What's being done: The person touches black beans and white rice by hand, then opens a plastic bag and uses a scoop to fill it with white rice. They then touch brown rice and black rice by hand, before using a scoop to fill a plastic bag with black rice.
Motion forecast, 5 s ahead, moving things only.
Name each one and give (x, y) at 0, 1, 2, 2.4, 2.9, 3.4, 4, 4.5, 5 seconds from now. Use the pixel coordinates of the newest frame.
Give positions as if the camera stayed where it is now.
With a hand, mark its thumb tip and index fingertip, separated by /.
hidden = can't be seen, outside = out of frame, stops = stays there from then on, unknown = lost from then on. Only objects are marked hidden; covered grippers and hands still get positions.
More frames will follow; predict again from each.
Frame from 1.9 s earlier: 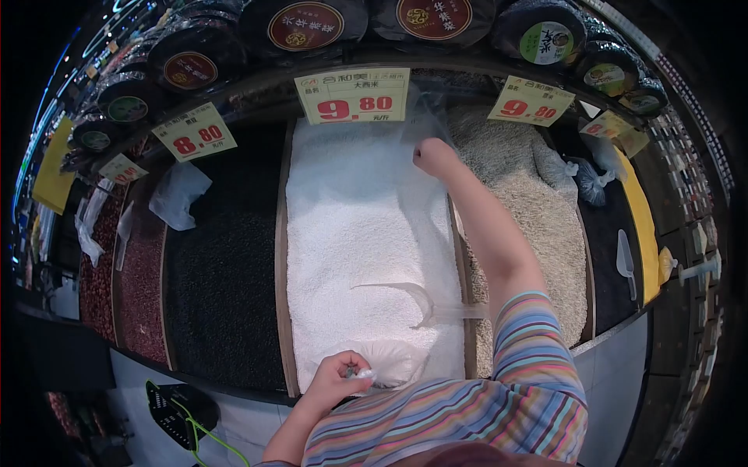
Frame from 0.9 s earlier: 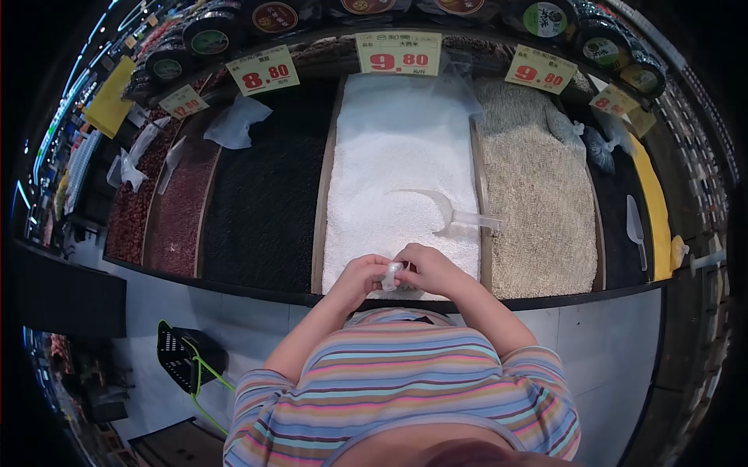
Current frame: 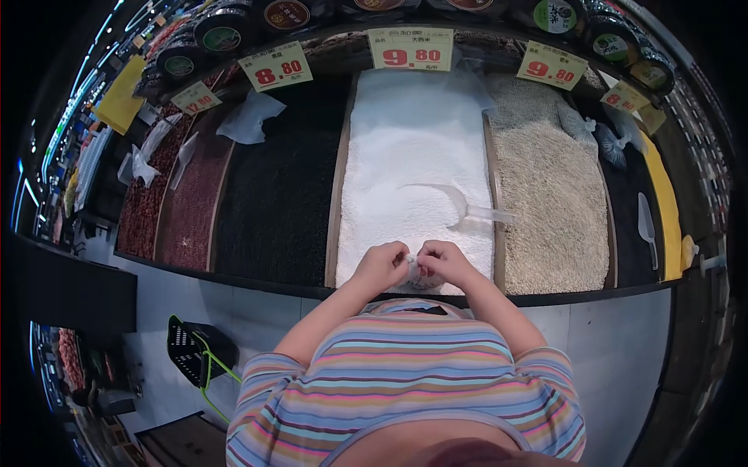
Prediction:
clear plastic bag with green print (white grain bag): (421, 274) (418, 282) (421, 273) (413, 269) (410, 247) (380, 200) (386, 163) (394, 148) (398, 124)
left hand: (407, 264)/(406, 259) (404, 270)/(411, 264) (410, 266)/(407, 264) (421, 252)/(420, 251) (369, 199)/(374, 185) (372, 191)/(399, 182) (390, 171)/(381, 153) (387, 124)/(389, 113) (395, 85)/(399, 81)
right hand: (416, 264)/(421, 266) (414, 269)/(416, 269) (431, 279)/(430, 261) (416, 275)/(420, 246) (423, 218)/(415, 226) (423, 161)/(399, 160) (430, 148)/(411, 147) (430, 153)/(416, 155) (433, 151)/(418, 158)

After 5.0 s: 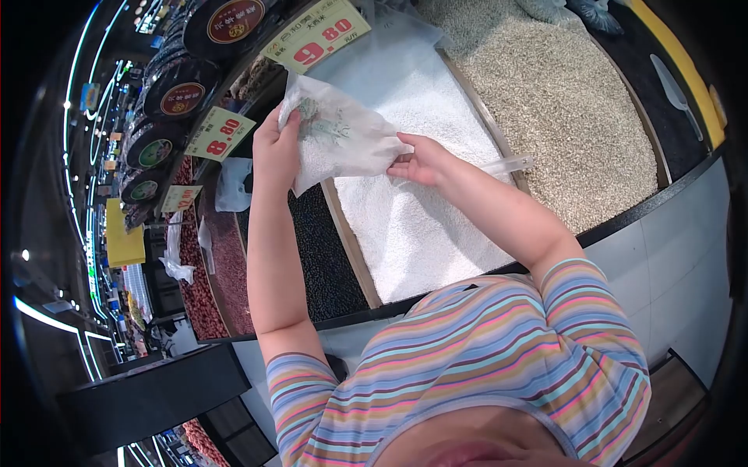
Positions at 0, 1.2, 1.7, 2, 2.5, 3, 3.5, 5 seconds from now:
clear plastic bag with green print (white grain bag): (340, 135) (345, 136) (346, 124) (341, 126) (331, 132) (321, 124) (314, 125) (323, 109)
left hand: (297, 113)/(303, 101) (307, 123)/(311, 110) (285, 146)/(282, 138) (264, 145)/(265, 138) (244, 142)/(246, 146) (233, 134)/(237, 143) (218, 142)/(225, 147) (233, 142)/(237, 146)
right hand: (399, 133)/(391, 144) (304, 66)/(295, 66) (322, 33)/(326, 30) (326, 27)/(329, 22) (324, 27)/(328, 22) (332, 15)/(338, 9) (335, 12)/(341, 6) (354, 3)/(355, 3)

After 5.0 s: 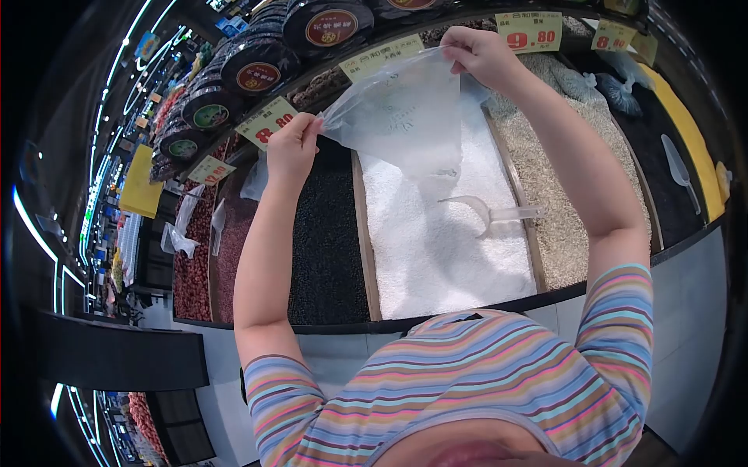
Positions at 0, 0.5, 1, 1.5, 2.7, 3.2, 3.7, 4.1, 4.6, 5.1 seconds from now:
clear plastic bag with green print (white grain bag): (406, 119) (384, 117) (401, 172) (466, 130) (464, 73) stops
left hand: (318, 121)/(318, 126) (279, 103)/(296, 104) (403, 147)/(386, 116) (409, 221)/(419, 221) (372, 294)/(373, 288) (482, 329)/(489, 320) (550, 290)/(544, 264) (551, 282)/(541, 256) (519, 254)/(500, 233) (496, 208)/(481, 191)
right hand: (446, 50)/(446, 51) (453, 50)/(450, 38) (407, 165)/(403, 158) (476, 111)/(475, 111) (556, 203)/(554, 184) (578, 356)/(584, 344) (641, 331)/(643, 320) (658, 310)/(659, 300) (644, 241)/(653, 219) (644, 239)/(651, 217)

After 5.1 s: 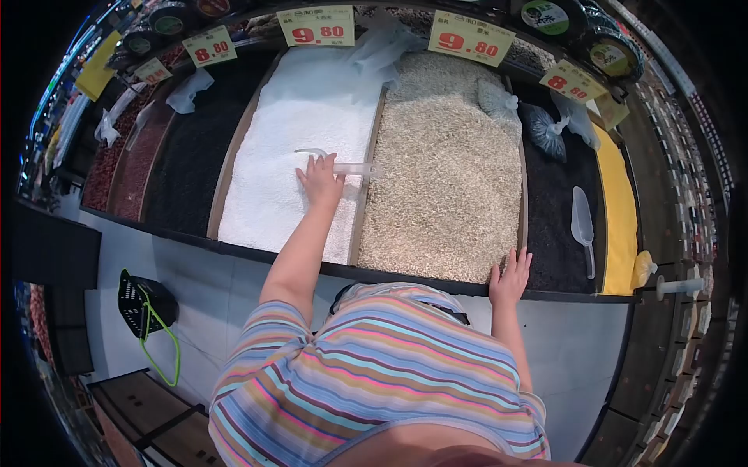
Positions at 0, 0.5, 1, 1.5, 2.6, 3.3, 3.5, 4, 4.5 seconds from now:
clear plastic scoop: (327, 165) (288, 145) (295, 131) (314, 132) stops
left hand: (342, 173)/(332, 153) (281, 115)/(279, 118) (247, 142)/(270, 127) (297, 138)/(298, 143) (336, 152)/(333, 152) (415, 190)/(408, 166) (411, 181)/(396, 152) (416, 192)/(407, 160) (409, 188)/(403, 160)

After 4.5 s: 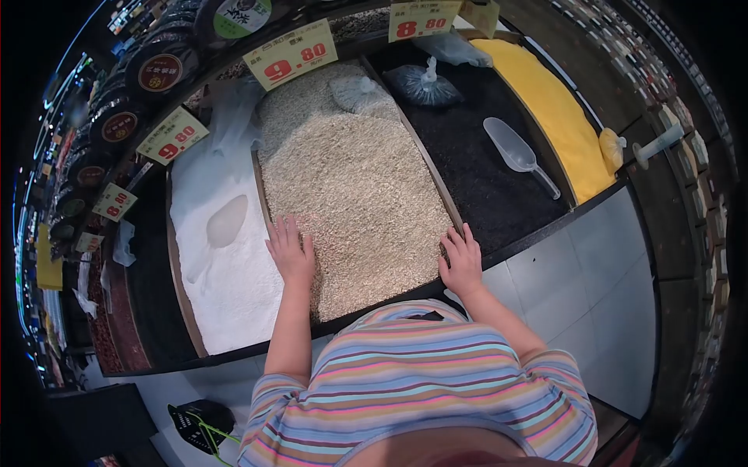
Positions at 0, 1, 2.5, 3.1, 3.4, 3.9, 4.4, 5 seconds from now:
small plastic bag of beige grain: (353, 93) (351, 93) (391, 298) (394, 294) stops
left hand: (310, 237)/(290, 218) (295, 235)/(275, 224) (392, 289)/(385, 276) (397, 289)/(389, 282) (399, 289)/(390, 285) (393, 283)/(384, 281) (387, 274)/(379, 272) (382, 280)/(381, 278)
right hand: (444, 259)/(445, 238) (366, 95)/(368, 82) (396, 286)/(392, 277) (397, 284)/(391, 277) (398, 284)/(397, 274) (397, 282)/(399, 272) (392, 275)/(391, 269) (389, 279)/(381, 275)

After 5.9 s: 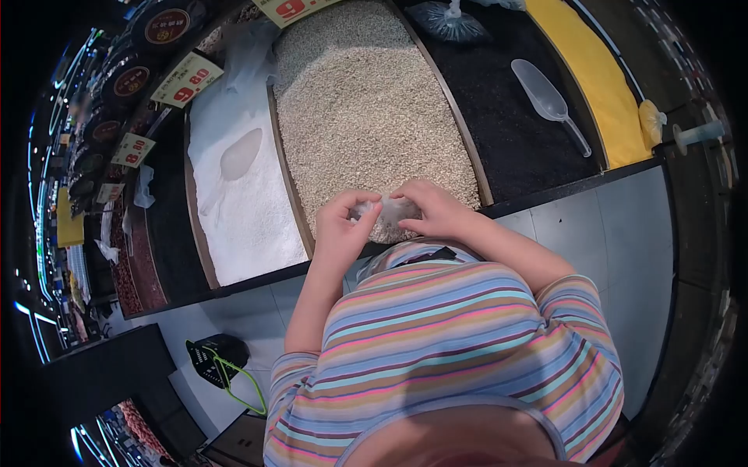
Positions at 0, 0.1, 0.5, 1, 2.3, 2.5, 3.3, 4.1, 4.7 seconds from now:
small plastic bag of beige grain: (388, 218) (388, 222) (378, 205) (394, 201) (369, 200) (375, 200) (345, 214) (364, 213) (370, 205)
left hand: (376, 207)/(375, 198) (377, 211)/(382, 203) (366, 207)/(342, 173) (374, 201)/(372, 196) (327, 192)/(334, 191) (322, 189)/(329, 187) (384, 227)/(368, 206) (336, 211)/(340, 214) (302, 212)/(305, 225)
right hand: (403, 221)/(398, 199) (397, 222)/(391, 204) (381, 203)/(379, 200) (391, 179)/(385, 173) (410, 190)/(399, 192) (427, 198)/(421, 204) (386, 234)/(371, 217) (412, 229)/(397, 204) (423, 200)/(413, 172)

